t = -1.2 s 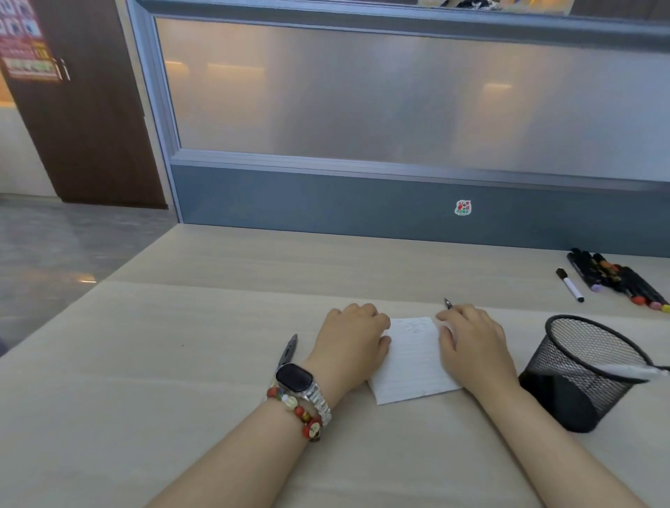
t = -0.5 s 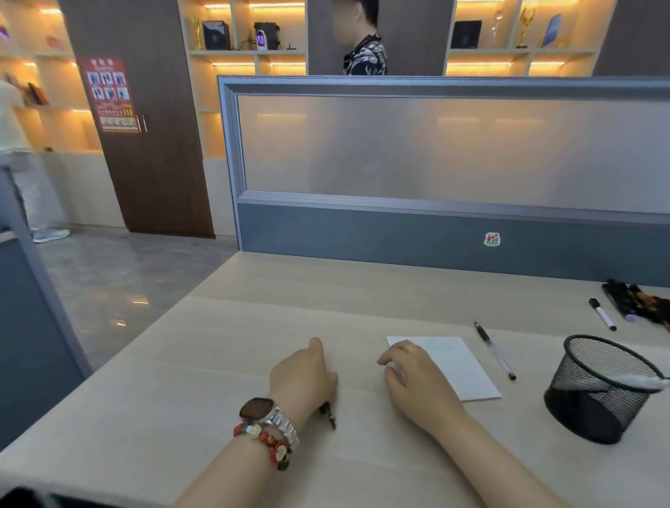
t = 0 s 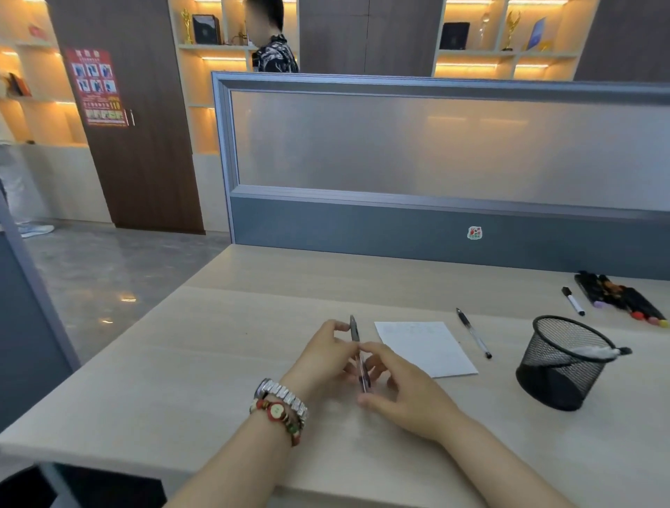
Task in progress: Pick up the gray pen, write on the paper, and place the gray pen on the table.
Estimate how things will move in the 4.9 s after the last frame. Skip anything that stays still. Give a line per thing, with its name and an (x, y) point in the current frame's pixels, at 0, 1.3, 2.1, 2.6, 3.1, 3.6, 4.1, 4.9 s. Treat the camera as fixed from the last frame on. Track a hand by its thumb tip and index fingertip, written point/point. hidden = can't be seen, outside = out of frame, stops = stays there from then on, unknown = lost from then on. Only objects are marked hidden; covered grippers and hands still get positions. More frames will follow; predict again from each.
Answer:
gray pen: (359, 354) (439, 338) (433, 336) (426, 342) (426, 346) (428, 347) (447, 334) (427, 345)
left hand: (359, 345)/(352, 329) (376, 322)/(381, 320) (388, 343)/(379, 317) (388, 345)/(380, 323) stops
right hand: (353, 399)/(352, 350) (408, 319)/(406, 320) (409, 332)/(409, 332) (400, 335)/(402, 337) (399, 337)/(399, 338) (401, 338)/(404, 342) (417, 324)/(424, 331) (400, 335)/(405, 339)

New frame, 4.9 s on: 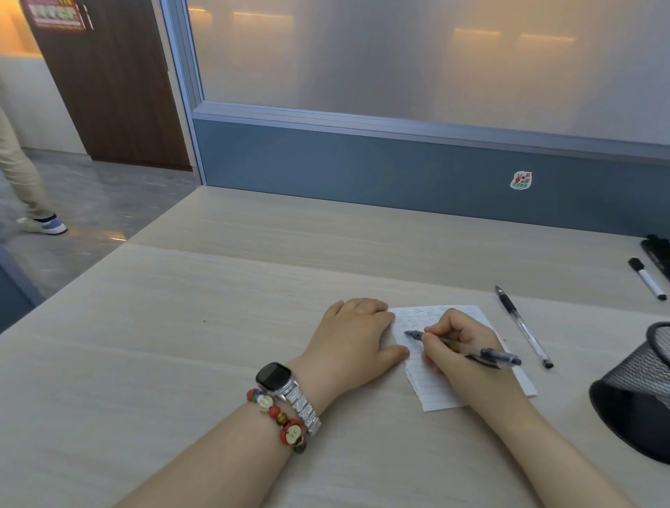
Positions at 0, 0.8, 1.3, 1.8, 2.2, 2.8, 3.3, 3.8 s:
gray pen: (464, 348) (492, 333) (464, 325) (447, 332) (403, 331) (414, 298) (530, 301) (523, 304)
white lined paper: (434, 361) (440, 356) (464, 375) (550, 382) (550, 382) (550, 382) (535, 378) (503, 361)
left hand: (407, 345)/(396, 310) (407, 345)/(395, 307) (404, 312)/(401, 295) (423, 286)/(435, 310) (395, 279)/(406, 295) (405, 274)/(418, 285) (428, 324)/(433, 333) (430, 344)/(424, 322)
right hand: (426, 334)/(435, 343) (450, 315)/(454, 321) (437, 320)/(435, 304) (428, 330)/(424, 294) (394, 398)/(389, 323) (417, 330)/(408, 320) (540, 322)/(530, 315) (517, 325)/(515, 309)

